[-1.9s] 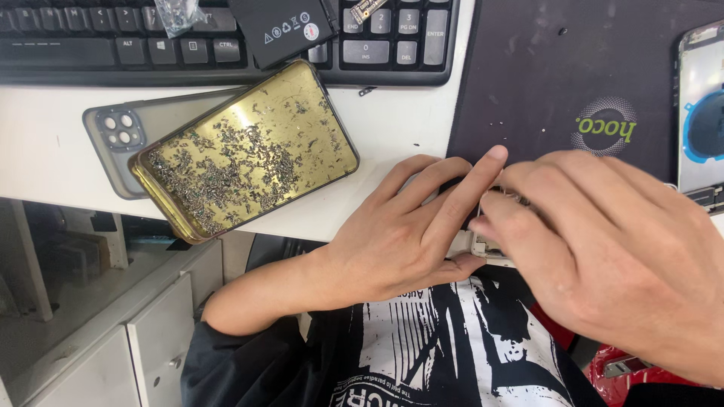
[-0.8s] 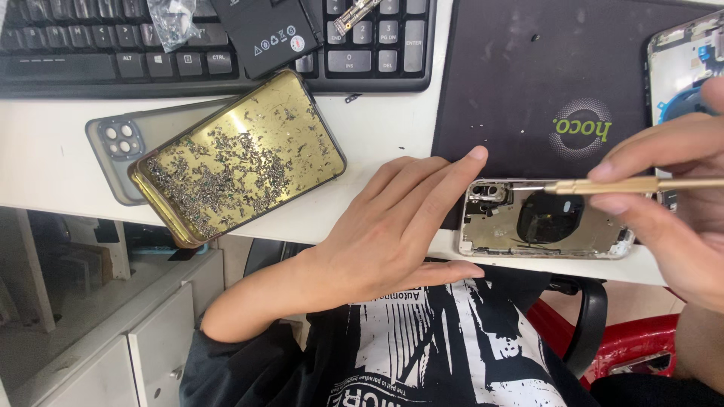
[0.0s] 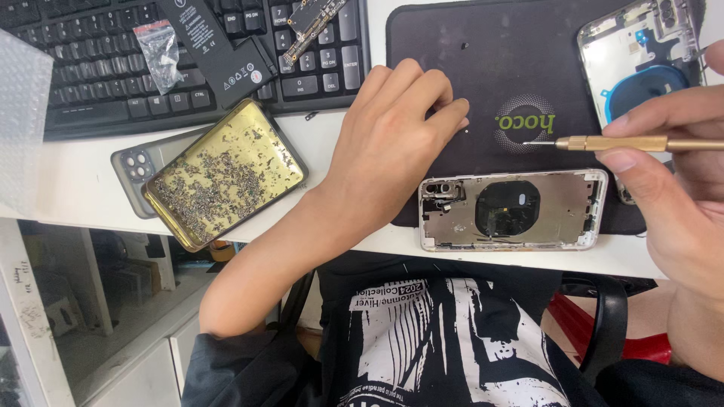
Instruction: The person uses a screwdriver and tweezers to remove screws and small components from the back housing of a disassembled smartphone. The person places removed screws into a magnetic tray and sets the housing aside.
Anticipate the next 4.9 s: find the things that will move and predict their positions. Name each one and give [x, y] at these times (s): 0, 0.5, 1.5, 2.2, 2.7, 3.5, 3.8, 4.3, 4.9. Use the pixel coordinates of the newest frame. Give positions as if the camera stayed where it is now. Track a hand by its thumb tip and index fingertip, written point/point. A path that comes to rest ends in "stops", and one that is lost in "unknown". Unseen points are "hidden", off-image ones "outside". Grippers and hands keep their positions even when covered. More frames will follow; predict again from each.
gold precision screwdriver: [639, 144] [540, 211] [546, 199] [552, 198] [554, 200] [617, 269] [655, 261] [516, 265] [480, 257]
white-edged phone back housing: [512, 210] [502, 217] [497, 218] [498, 218] [500, 218] [515, 214] [512, 215] [515, 212] [524, 215]
left hand: [454, 131]/[463, 106] [421, 215]/[420, 185] [432, 220]/[436, 194] [432, 213]/[434, 194] [439, 212]/[447, 185] [436, 222]/[441, 194] [439, 217]/[438, 197] [447, 272]/[436, 167] [448, 269]/[434, 182]
right hand: [602, 148]/[671, 68] [534, 213]/[572, 151] [531, 201]/[579, 144] [536, 198]/[588, 143] [537, 201]/[591, 145] [609, 276]/[637, 237] [644, 272]/[662, 253] [513, 264]/[526, 267] [470, 253]/[470, 258]

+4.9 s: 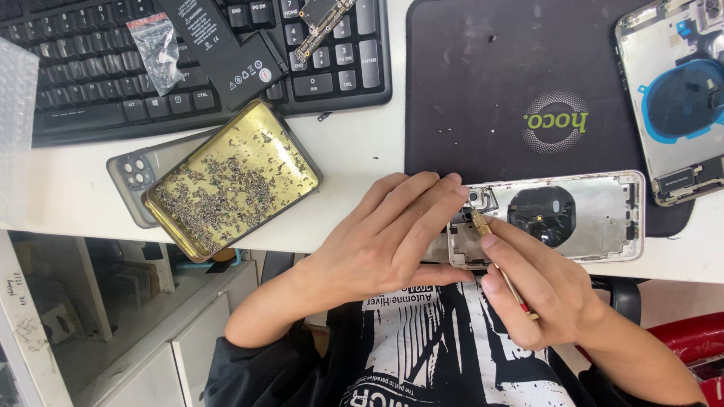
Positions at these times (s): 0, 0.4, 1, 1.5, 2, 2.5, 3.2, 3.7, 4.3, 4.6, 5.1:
gold precision screwdriver: [501, 266] [499, 263] [479, 251] [467, 227] [478, 245] [474, 252] [588, 236] [574, 134] [567, 215] [578, 210] [583, 209]
white-edged phone back housing: [544, 218] [543, 216] [546, 221] [541, 224] [539, 219] [532, 215] [527, 230] [536, 229] [532, 228] [532, 226] [544, 235]
left hand: [467, 278]/[456, 189] [469, 281]/[455, 188] [462, 273]/[459, 189] [456, 277]/[456, 199] [453, 272]/[448, 196] [455, 274]/[444, 190] [458, 280]/[444, 192] [462, 276]/[449, 194] [461, 283]/[456, 196] [447, 231]/[453, 196] [437, 238]/[472, 209]
right hand: [489, 260]/[491, 269] [484, 258]/[491, 265] [474, 256]/[473, 238] [471, 253]/[473, 230] [468, 248]/[455, 227] [459, 253]/[445, 231] [591, 243]/[615, 229] [561, 166]/[513, 118] [554, 215]/[565, 186] [559, 213]/[583, 181] [562, 209]/[585, 180]

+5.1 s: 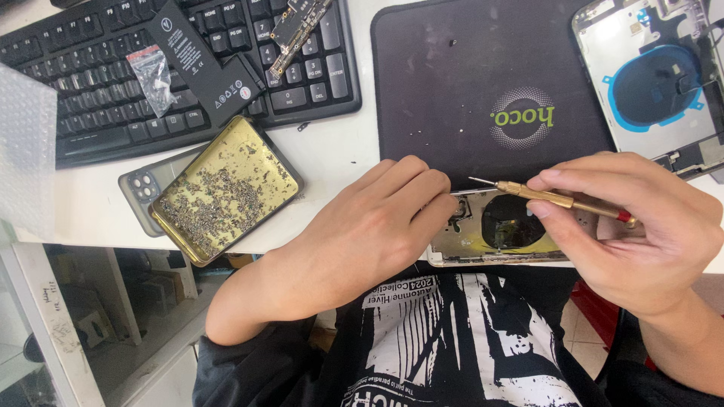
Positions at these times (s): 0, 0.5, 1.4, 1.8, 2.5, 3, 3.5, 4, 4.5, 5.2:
gold precision screwdriver: [557, 200] [548, 202] [552, 227] [583, 206] outside hidden hidden hidden hidden hidden
curved metal tweezers: hidden hidden hidden hidden outside [668, 174] [514, 216] [510, 222] [501, 222] [501, 212]
white-edged phone back housing: [514, 226] [516, 226] [530, 222] [524, 217] [519, 218] [526, 222] [531, 217] stops
left hand: [413, 234]/[443, 204] [434, 230]/[453, 205] [431, 236]/[450, 201] [428, 234]/[442, 203] [440, 226]/[444, 203] stops
right hand: [538, 200]/[555, 171] [527, 207]/[543, 176] [574, 246]/[581, 230] [610, 222]/[619, 199] outside [654, 218]/[673, 190] [522, 242]/[525, 209] [517, 244]/[517, 213] [508, 238]/[510, 211] [513, 236]/[513, 207]

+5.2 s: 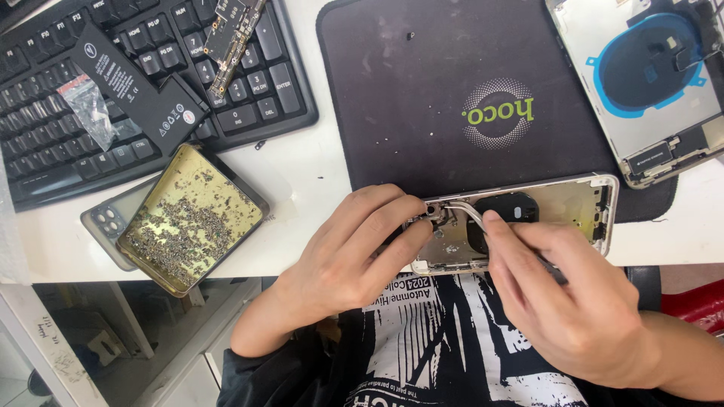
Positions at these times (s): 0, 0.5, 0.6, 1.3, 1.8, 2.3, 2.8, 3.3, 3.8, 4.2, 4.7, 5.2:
curved metal tweezers: [481, 222] [482, 224] [485, 225] [484, 227] [482, 227] [484, 227] [480, 225] [482, 226] [494, 231] [511, 229] [518, 226] [520, 226]
white-edged phone back housing: [512, 223] [511, 225] [512, 226] [511, 227] [512, 228] [513, 228] [510, 228] [512, 229] [510, 229] [506, 231] [510, 237] [515, 242]
left hand: [421, 243]/[423, 220] [419, 244]/[423, 220] [418, 245]/[423, 220] [421, 242]/[423, 221] [424, 245]/[421, 222] [423, 245]/[423, 222] [425, 246]/[422, 223] [424, 246]/[427, 223] [434, 255]/[424, 220] [408, 242]/[416, 212] [410, 247]/[417, 216] [414, 238]/[423, 217]
right hand: [498, 244]/[493, 216] [501, 244]/[493, 216] [505, 246]/[495, 216] [505, 250]/[497, 220] [500, 248]/[493, 218] [498, 243]/[493, 216] [497, 245]/[493, 214] [500, 249]/[491, 216] [504, 248]/[499, 214] [522, 243]/[520, 211] [528, 234]/[531, 209] [528, 234]/[532, 206]

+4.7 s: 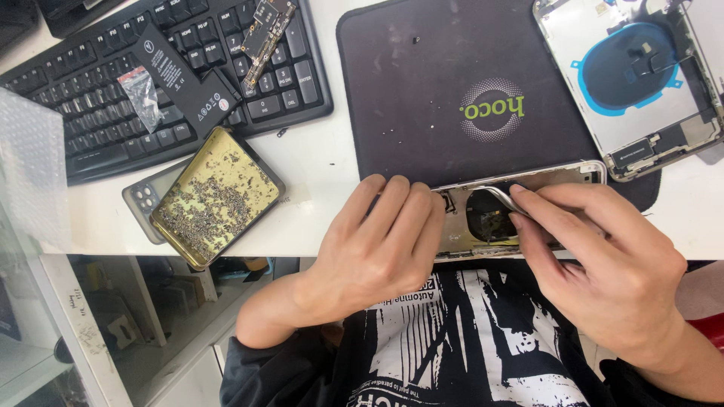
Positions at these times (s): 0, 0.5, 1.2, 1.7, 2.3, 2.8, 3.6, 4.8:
curved metal tweezers: [512, 207] [514, 206] [511, 206] [509, 204] [514, 205] [479, 224] [473, 215] [472, 215]
left hand: [412, 223]/[418, 193] [416, 214]/[424, 194] [409, 239]/[421, 208] [413, 232]/[424, 208] [416, 231]/[433, 205] [435, 232]/[438, 206] [428, 227]/[430, 210] [434, 231]/[422, 216]
right hand: [523, 217]/[524, 190] [523, 216]/[525, 187] [520, 214]/[522, 187] [519, 214]/[524, 185] [524, 216]/[523, 183] [496, 240]/[495, 209] [492, 239]/[485, 206] [493, 242]/[479, 204]

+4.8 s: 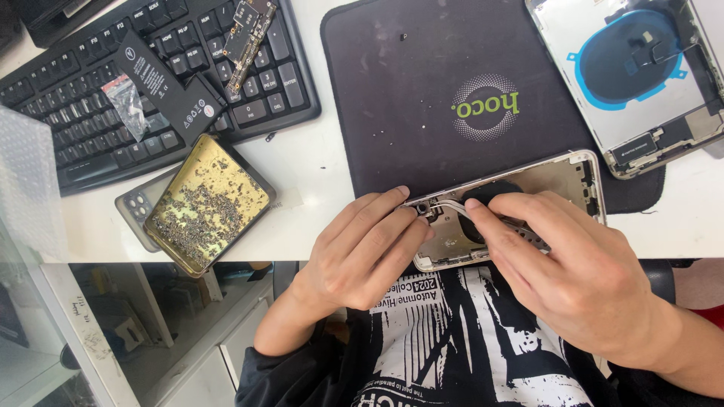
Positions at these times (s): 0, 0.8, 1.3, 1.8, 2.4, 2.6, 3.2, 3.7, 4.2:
curved metal tweezers: [468, 214] [467, 211] [471, 212] [475, 212] [490, 256] [485, 250] [484, 246] [485, 243] [498, 256]
small black flex cable component: hidden hidden hidden hidden [432, 217] [432, 217] [432, 217] [434, 216] [419, 225]
left hand: [430, 232]/[416, 218] [435, 247]/[428, 227] [409, 228]/[415, 198] [422, 220]/[424, 198] [427, 209]/[424, 189] [426, 210]/[424, 190] [428, 209]/[425, 192] [430, 208]/[426, 191] [405, 222]/[399, 209]
right hand: [491, 241]/[475, 203] [490, 233]/[476, 202] [491, 236]/[479, 204] [495, 229]/[484, 201] [478, 259]/[472, 233] [470, 247]/[467, 228] [470, 244]/[465, 223] [476, 244]/[469, 223] [490, 273]/[491, 249]

